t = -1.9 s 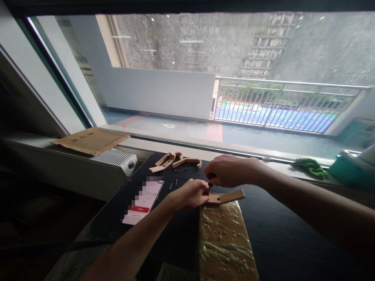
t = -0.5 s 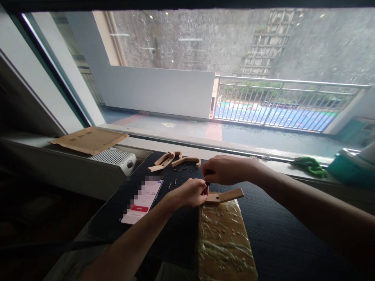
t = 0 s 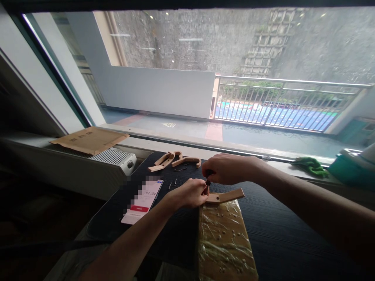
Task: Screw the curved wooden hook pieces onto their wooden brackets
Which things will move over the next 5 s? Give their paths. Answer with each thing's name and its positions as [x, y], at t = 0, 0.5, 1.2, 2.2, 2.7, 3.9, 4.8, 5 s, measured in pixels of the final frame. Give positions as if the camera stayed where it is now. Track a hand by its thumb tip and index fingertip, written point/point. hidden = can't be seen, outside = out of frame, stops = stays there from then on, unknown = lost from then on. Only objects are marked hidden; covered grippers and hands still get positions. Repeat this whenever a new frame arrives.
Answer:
black-handled screwdriver: [208, 181] [208, 181] [210, 183] [209, 183] [209, 183] [209, 191] [208, 184] [208, 184]
left hand: [207, 196]/[207, 200] [206, 196]/[208, 198] [205, 199]/[209, 185] [203, 206]/[206, 197] [204, 204]/[207, 195] [205, 197]/[206, 195] [206, 194]/[208, 197] [206, 194]/[207, 199]
right hand: [211, 178]/[208, 182] [210, 180]/[207, 183] [210, 180]/[213, 182] [210, 178]/[213, 182] [209, 178]/[213, 182] [209, 184]/[214, 187] [209, 183]/[212, 184] [210, 181]/[212, 182]

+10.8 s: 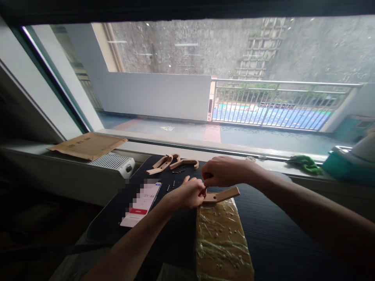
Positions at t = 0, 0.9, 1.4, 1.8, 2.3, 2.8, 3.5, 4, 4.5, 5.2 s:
black-handled screwdriver: [206, 183] [250, 212] [249, 178] [254, 179] [226, 185] [224, 184] [221, 187] stops
curved wooden hook with two holes: [217, 197] [230, 199] [234, 200] [233, 202] stops
left hand: [202, 195]/[205, 199] [224, 210]/[214, 193] [223, 208]/[221, 198] [222, 208]/[220, 196] [220, 206]/[218, 198] [220, 206]/[218, 198] [221, 205]/[220, 197] [221, 205]/[218, 198] [221, 205]/[218, 197] [219, 200]/[217, 201]
right hand: [207, 182]/[209, 184] [263, 218]/[253, 211] [257, 183]/[252, 179] [256, 185]/[254, 179] [228, 187]/[230, 190] [227, 187]/[232, 190] [228, 187]/[228, 191] [228, 186]/[226, 191] stops

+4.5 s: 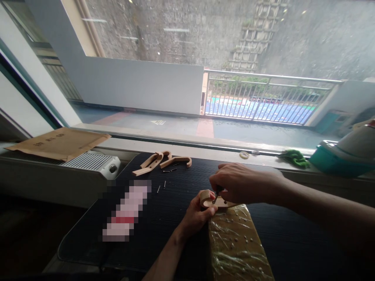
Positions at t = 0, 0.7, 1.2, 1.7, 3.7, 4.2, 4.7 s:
left hand: [216, 208]/[213, 199] [214, 203]/[212, 205] [216, 204]/[214, 205] [217, 208]/[214, 206] [107, 226]/[118, 206] [105, 238]/[119, 212] [143, 213]/[145, 193]

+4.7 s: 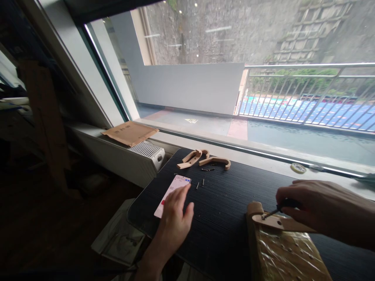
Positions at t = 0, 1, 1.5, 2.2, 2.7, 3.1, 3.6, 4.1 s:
black-handled screwdriver: [281, 206] [281, 205] [282, 204] [285, 208] [286, 205] [284, 204] [281, 198] [286, 197]
small metal screw: [263, 218] [264, 215] [264, 214] [263, 213] [275, 224] [274, 222] [272, 215] [273, 213]
left hand: [190, 203]/[191, 186] [268, 221]/[266, 216] [270, 220]/[266, 216] [269, 223]/[265, 210] [271, 231]/[263, 212] [271, 227]/[264, 210] [267, 223]/[264, 210] [264, 220]/[262, 208]
right hand: [290, 201]/[284, 212] [296, 209]/[291, 212] [293, 207]/[291, 210] [292, 206]/[294, 211] [287, 204]/[284, 203] [287, 198]/[284, 200] [281, 198]/[279, 193] [287, 196]/[285, 196]

